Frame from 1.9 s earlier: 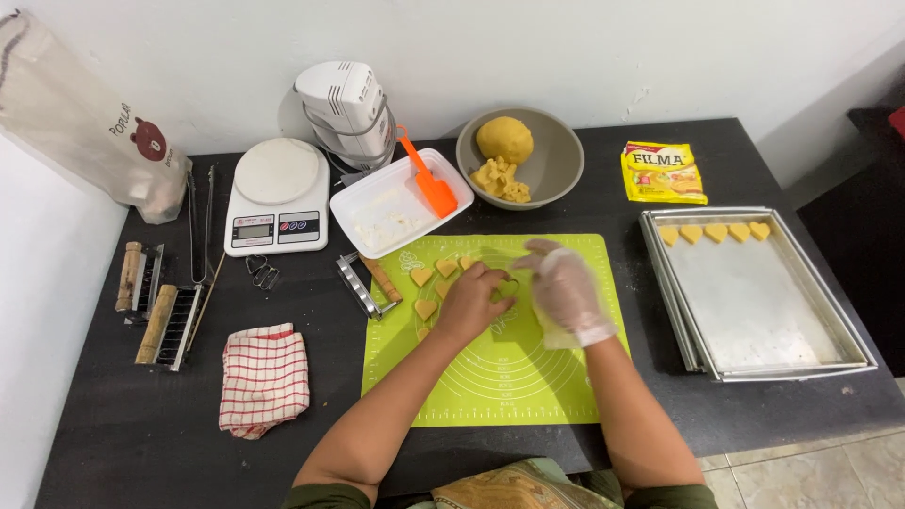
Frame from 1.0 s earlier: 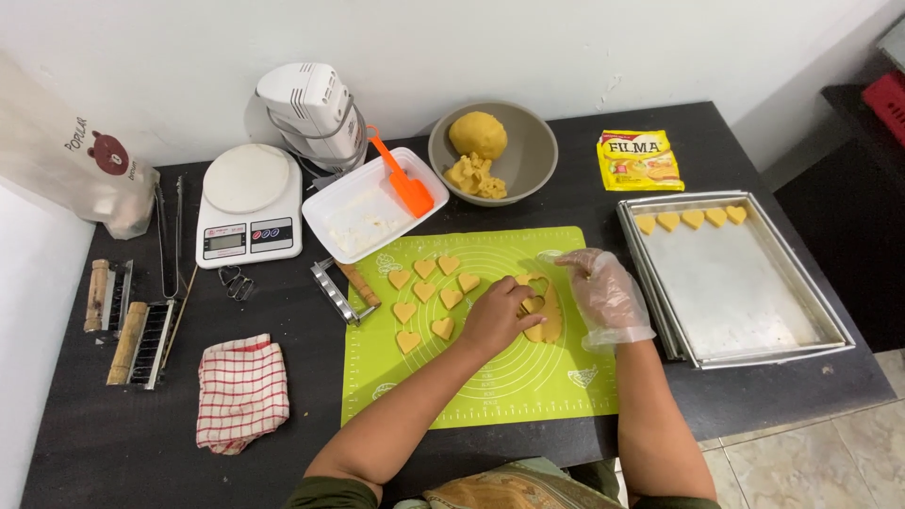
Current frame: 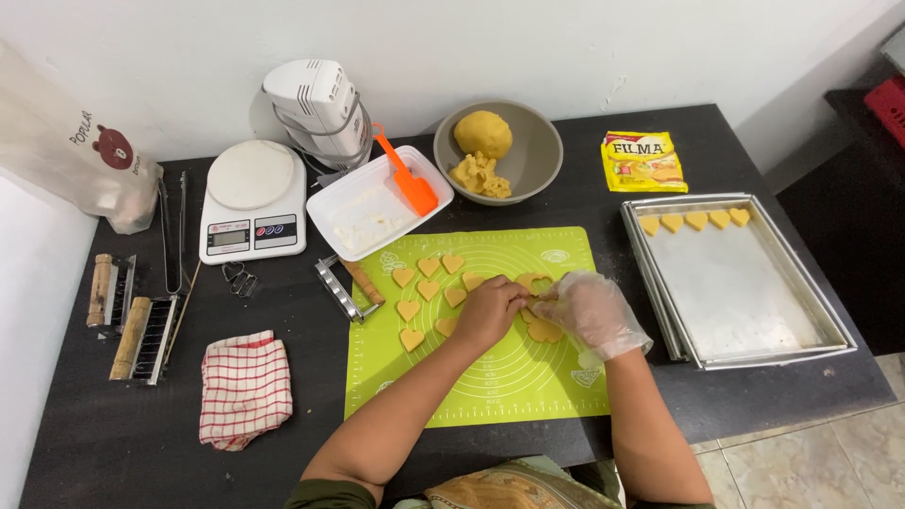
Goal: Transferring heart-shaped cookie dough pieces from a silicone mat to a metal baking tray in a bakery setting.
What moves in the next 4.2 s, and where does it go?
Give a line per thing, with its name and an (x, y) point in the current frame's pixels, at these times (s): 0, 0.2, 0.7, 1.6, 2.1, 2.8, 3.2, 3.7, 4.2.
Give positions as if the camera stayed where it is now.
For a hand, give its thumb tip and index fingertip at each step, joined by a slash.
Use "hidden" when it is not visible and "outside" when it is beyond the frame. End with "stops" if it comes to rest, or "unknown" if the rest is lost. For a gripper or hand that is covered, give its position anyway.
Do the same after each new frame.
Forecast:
metal heart cookie cutter: (530, 301) (530, 301) (530, 302) (530, 306) (515, 284) (481, 258) (478, 253) (482, 257) (487, 261)
heart-shaped dough piece: hidden hidden hidden (530, 306) (515, 285) hidden hidden (480, 259) hidden
left hand: (522, 301)/(524, 296) (522, 300)/(525, 297) (521, 303)/(522, 302) (534, 325)/(525, 299) (524, 300)/(514, 272) (482, 266)/(476, 243) (481, 262)/(474, 240) (486, 265)/(479, 245) (484, 269)/(485, 249)
right hand: (537, 307)/(543, 301) (542, 307)/(549, 300) (537, 305)/(551, 302) (540, 301)/(540, 300) (547, 276)/(548, 275) (488, 252)/(489, 234) (475, 245)/(489, 231) (487, 248)/(494, 236) (489, 245)/(491, 237)

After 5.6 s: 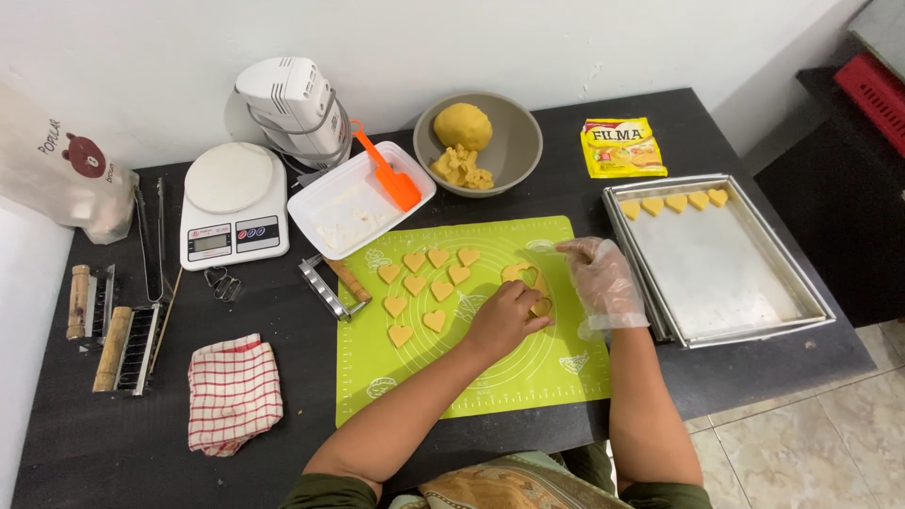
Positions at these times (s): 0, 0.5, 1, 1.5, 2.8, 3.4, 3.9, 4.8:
metal heart cookie cutter: (540, 307) (539, 307) (536, 305) (536, 306) (532, 310) (487, 265) (451, 244) (453, 236)
heart-shaped dough piece: hidden hidden hidden hidden (532, 310) (485, 267) hidden hidden
left hand: (551, 319)/(538, 300) (539, 317)/(532, 292) (529, 305)/(530, 300) (529, 305)/(529, 302) (537, 326)/(531, 300) (490, 280)/(494, 250) (455, 252)/(452, 229) (454, 241)/(450, 225)
right hand: (575, 251)/(556, 243) (558, 271)/(550, 268) (537, 309)/(545, 300) (539, 310)/(549, 302) (547, 307)/(544, 304) (531, 291)/(525, 284) (473, 248)/(468, 243) (471, 237)/(461, 234)

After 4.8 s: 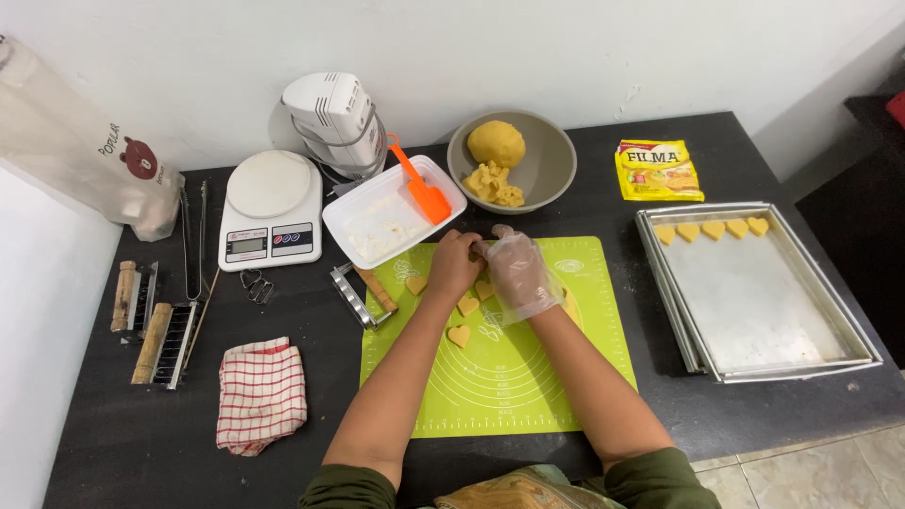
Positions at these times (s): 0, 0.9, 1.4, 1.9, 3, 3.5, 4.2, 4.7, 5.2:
metal heart cookie cutter: (478, 250) (482, 248) (423, 256) (413, 257) (407, 251) (407, 252) (399, 249) stops
heart-shaped dough piece: hidden (483, 250) (491, 272) (497, 273) (672, 258) stops
left hand: (480, 256)/(476, 240) (487, 255)/(482, 236) (429, 263)/(421, 244) (418, 264)/(406, 246) (411, 258)/(404, 241) (410, 258)/(402, 241) (404, 257)/(397, 241) stops
right hand: (496, 253)/(487, 249) (509, 248)/(499, 238) (497, 274)/(508, 269) (494, 275)/(497, 267) (671, 255)/(672, 248) (682, 239)/(679, 232) (487, 290)/(500, 284) (720, 260)/(724, 270) (724, 274)/(727, 298)

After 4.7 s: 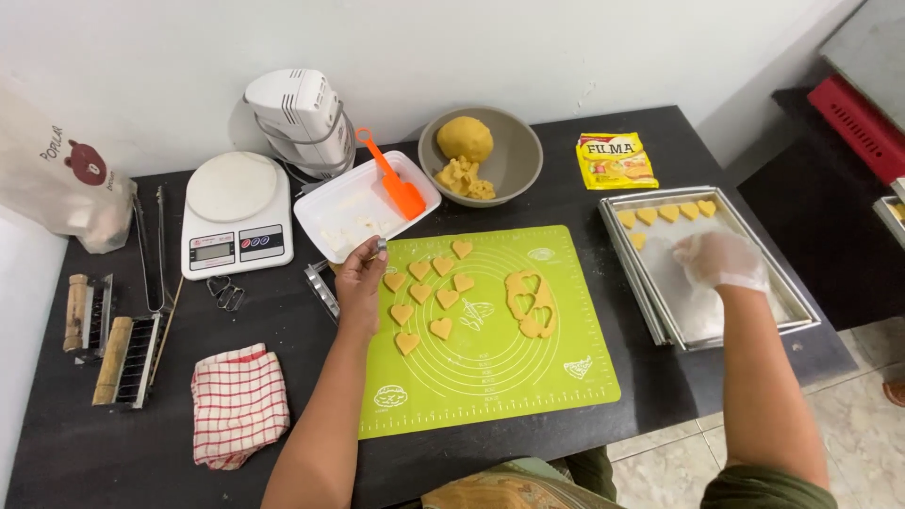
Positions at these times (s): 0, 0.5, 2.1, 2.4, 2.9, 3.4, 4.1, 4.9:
right hand: (678, 239)/(682, 248) (683, 251)/(686, 274) (718, 242)/(692, 246) (683, 247)/(668, 243) (747, 246)/(722, 225) (838, 267)/(838, 243) (661, 214)/(661, 206) (499, 266)/(488, 253)

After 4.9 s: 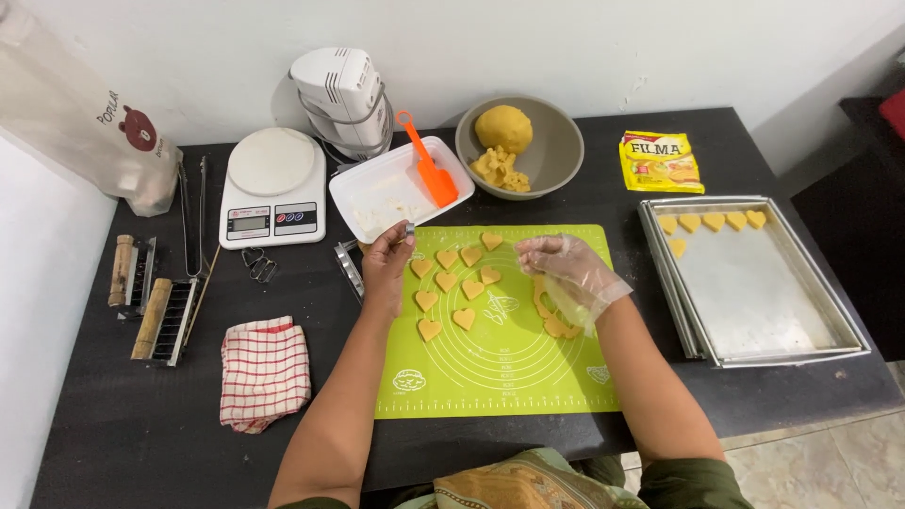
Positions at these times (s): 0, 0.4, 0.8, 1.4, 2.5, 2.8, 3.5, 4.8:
heart-shaped dough piece: (491, 240) (492, 238) (493, 244) (718, 235) (699, 246) stops
heart-shaped dough piece: (489, 274) (489, 274) (489, 274) (489, 274) (489, 274) (489, 274) (487, 275) (722, 240)
right hand: (530, 262)/(520, 247) (502, 248)/(501, 239) (490, 251)/(492, 241) (722, 233)/(718, 228) (709, 242)/(698, 242) (707, 221)/(696, 221) (486, 277)/(486, 271) (724, 237)/(723, 233)

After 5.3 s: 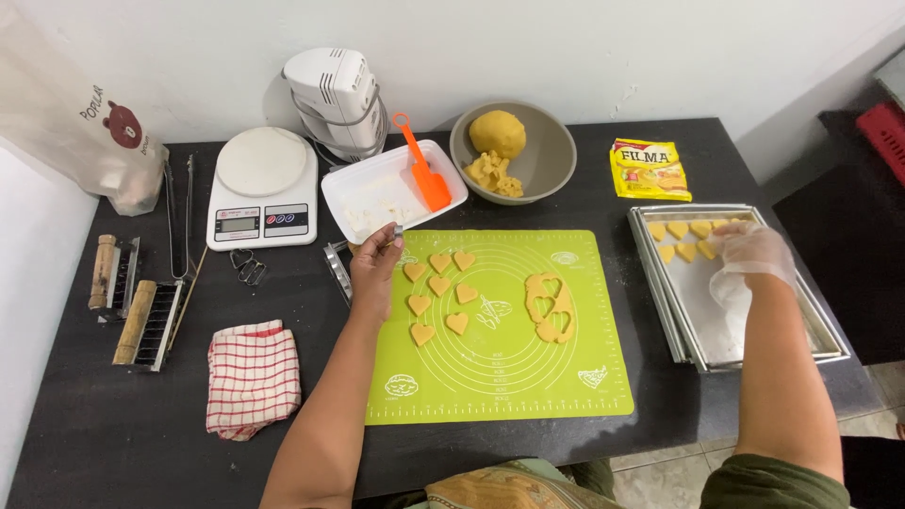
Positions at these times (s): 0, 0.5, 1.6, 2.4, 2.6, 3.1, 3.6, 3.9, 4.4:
heart-shaped dough piece: (464, 260) (464, 260) (678, 211) (730, 247) stops
heart-shaped dough piece: (440, 262) (440, 262) (440, 262) (440, 262) (440, 262) (440, 262) (440, 262) (436, 263) (572, 225)
right hand: (723, 260)/(711, 239) (554, 256)/(542, 247) (674, 208)/(667, 197) (738, 258)/(733, 242) (745, 281)/(733, 247) (718, 211)/(716, 211) (455, 278)/(451, 259) (432, 272)/(439, 264) (569, 232)/(573, 221)

